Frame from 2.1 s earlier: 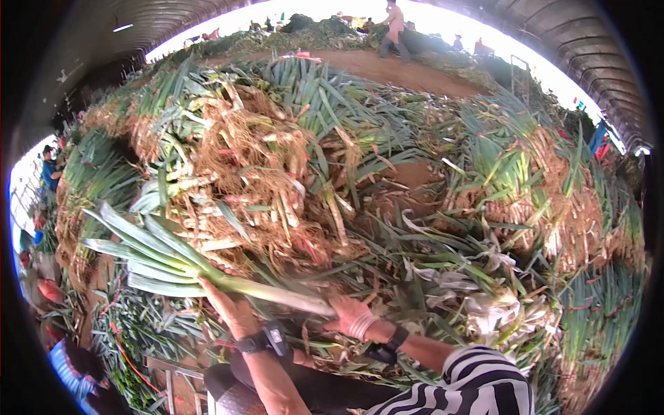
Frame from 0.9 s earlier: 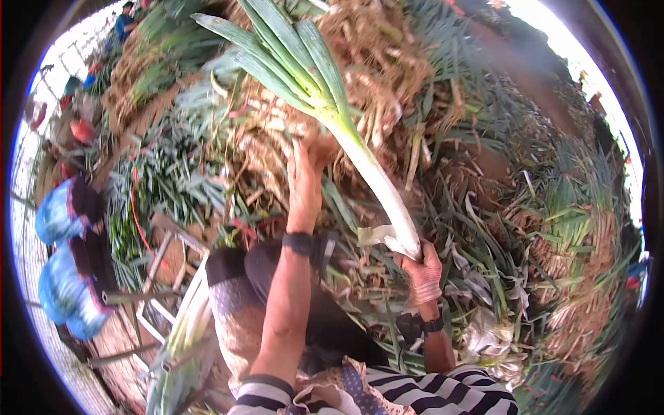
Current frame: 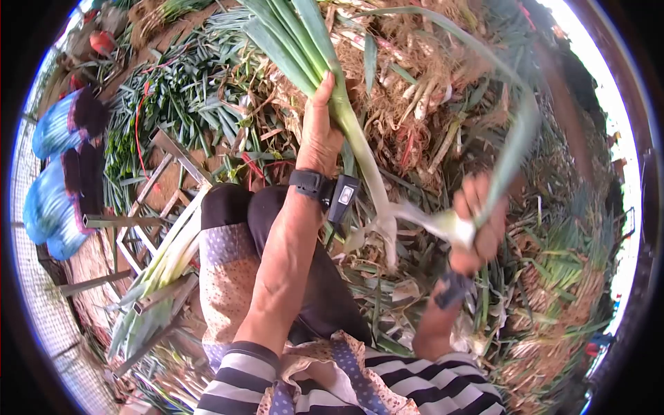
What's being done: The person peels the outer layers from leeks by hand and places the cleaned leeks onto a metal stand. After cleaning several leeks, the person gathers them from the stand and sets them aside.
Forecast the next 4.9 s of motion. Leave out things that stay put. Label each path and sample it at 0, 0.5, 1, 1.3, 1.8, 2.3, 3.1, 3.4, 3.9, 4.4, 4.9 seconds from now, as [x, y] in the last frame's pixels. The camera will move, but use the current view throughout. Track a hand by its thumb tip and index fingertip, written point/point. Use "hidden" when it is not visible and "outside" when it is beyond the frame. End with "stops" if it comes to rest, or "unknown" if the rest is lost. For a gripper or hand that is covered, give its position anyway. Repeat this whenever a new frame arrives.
leek with white stalk and green leaves: [348, 122] [370, 141] [372, 139] [374, 137] [362, 132] [355, 123] [335, 143] [343, 151] [346, 150] [348, 134] [337, 131]
left hand: [326, 75]/[341, 79] [352, 94]/[368, 102] [352, 90]/[366, 93] [355, 98]/[371, 98] [312, 73]/[344, 79] [328, 85]/[369, 88] [288, 60]/[329, 77] [288, 52]/[323, 62] [283, 71]/[316, 76] [271, 72]/[330, 62] [253, 72]/[303, 72]
right hand: [494, 187]/[487, 196] [441, 303]/[447, 303] [474, 298]/[487, 290] [376, 250]/[398, 229] [400, 250]/[423, 240] [390, 234]/[421, 210] [385, 242]/[384, 232] [412, 297]/[420, 281] [467, 357]/[472, 344] [455, 283]/[489, 254] [418, 245]/[449, 216]

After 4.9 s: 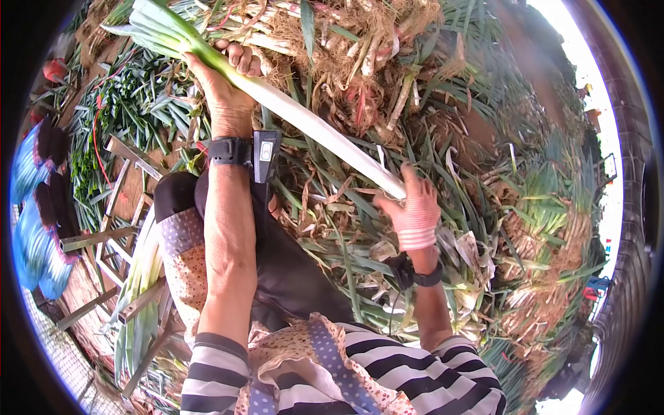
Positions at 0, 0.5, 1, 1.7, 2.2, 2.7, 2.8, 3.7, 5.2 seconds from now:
left hand: [178, 56]/[224, 44] [168, 56]/[213, 44] [177, 51]/[219, 43] [177, 54]/[212, 47] [168, 62]/[207, 48] [175, 64]/[202, 55] [176, 65]/[202, 56] [192, 49]/[221, 42] [200, 54]/[210, 62]
right hand: [378, 200]/[406, 164] [370, 185]/[369, 172] [446, 233]/[466, 208] [371, 182]/[377, 135] [464, 165]/[459, 142] [393, 191]/[413, 143] [388, 184]/[398, 141] [374, 196]/[383, 149] [372, 188]/[374, 168]

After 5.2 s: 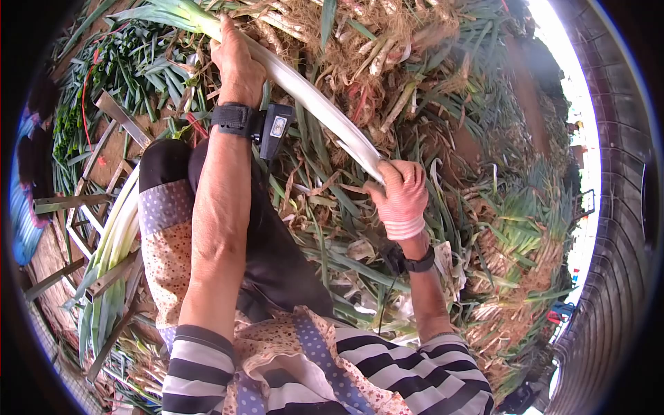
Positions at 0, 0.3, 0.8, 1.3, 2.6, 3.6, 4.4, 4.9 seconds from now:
leek with white stalk and green leaves: [282, 75] [284, 78] [280, 76] [270, 55] outside [293, 66] [302, 92] [277, 78]
left hand: [225, 16]/[231, 27] [220, 22]/[230, 35] [206, 19]/[215, 31] [210, 14]/outside [349, 164]/[346, 161] [278, 9]/[299, 21] [278, 25]/[282, 41] [220, 21]/[229, 32]
right hand: [372, 186]/[379, 166] [383, 181]/[386, 173] [405, 228]/[405, 221] [377, 189]/[399, 164] [362, 178]/[372, 165] [333, 218]/[336, 204] [358, 183]/[322, 163] [398, 231]/[394, 228]

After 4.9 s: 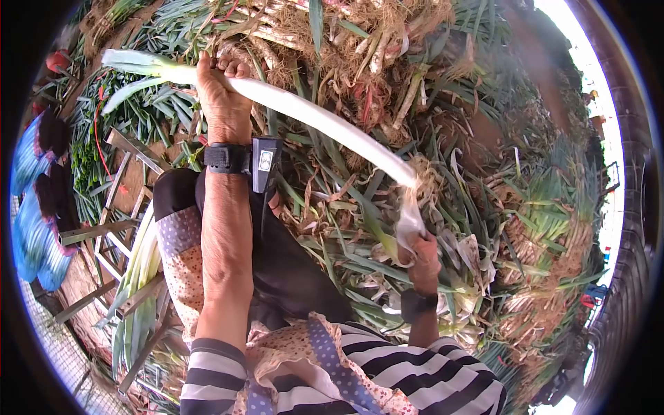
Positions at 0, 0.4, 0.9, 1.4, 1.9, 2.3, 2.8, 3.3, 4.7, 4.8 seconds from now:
leek with white stalk and green leaves: [268, 95] [251, 89] [245, 81] [251, 88] [264, 97] [260, 97] [257, 94] [260, 95] [258, 85] [255, 86]
left hand: [201, 52]/[213, 61] [193, 48]/[212, 62] [211, 41]/[229, 59] [202, 46]/[215, 61] [203, 50]/[210, 60] [200, 52]/[210, 65] [205, 48]/[216, 64] [208, 47]/[217, 57] [212, 35]/[233, 44] [210, 38]/[229, 45]
right hand: [414, 231]/[411, 228] [469, 229]/[493, 219] [326, 152]/[337, 103] [372, 163]/[388, 121] [419, 230]/[435, 199] [370, 191]/[387, 139] [357, 190]/[368, 138] [358, 193]/[369, 156] [347, 193]/[362, 151] [344, 193]/[360, 148]

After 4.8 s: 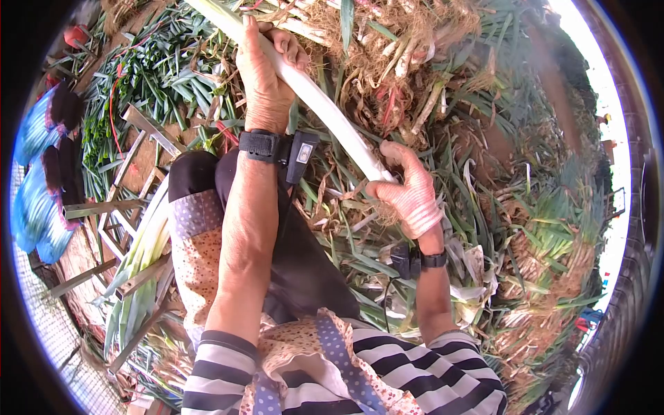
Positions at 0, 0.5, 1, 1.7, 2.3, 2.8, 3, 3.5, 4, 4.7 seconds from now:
leek with white stalk and green leaves: [290, 75] [289, 77] [290, 84] [288, 82] [295, 89] [288, 88] [288, 89] [291, 91] [295, 96] [296, 95]
left hand: [250, 21]/[268, 31] [242, 22]/[263, 31] [254, 22]/[260, 41] [258, 28]/[263, 39] [249, 40]/[261, 48] [242, 32]/[243, 47] [252, 32]/[252, 45] [258, 30]/[249, 48] [259, 33]/[246, 52] [267, 40]/[253, 56]
right hand: [366, 191]/[386, 149] [364, 188]/[383, 155] [368, 182]/[373, 159] [371, 183]/[380, 160] [491, 248]/[471, 243] [383, 195]/[401, 150] [378, 200]/[390, 170] [375, 194]/[388, 166] [374, 196]/[386, 175] [375, 191]/[387, 167]

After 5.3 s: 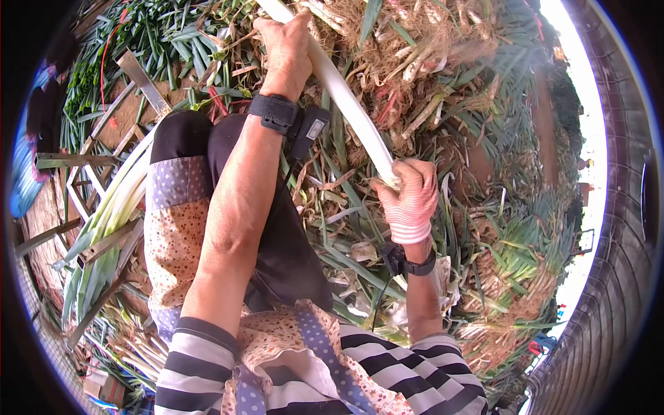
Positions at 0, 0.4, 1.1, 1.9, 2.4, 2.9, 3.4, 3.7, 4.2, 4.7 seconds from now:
leek with white stalk and green leaves: [320, 64] [325, 68] [323, 64] [312, 40] [276, 19] hidden [72, 201] [88, 195] [99, 186] [106, 195]
left hand: [308, 11]/[277, 22] [309, 9]/[278, 14] outside/[279, 0] outside/[332, 7] outside unknown
right hand: [376, 184]/[394, 165] [371, 187]/[387, 179] [374, 206]/[374, 201] [361, 171]/[375, 166] [415, 178]/[447, 155] [221, 60]/[219, 25] [143, 112]/[136, 107] [157, 109]/[157, 108] [163, 107]/[162, 109] [163, 114]/[166, 113]

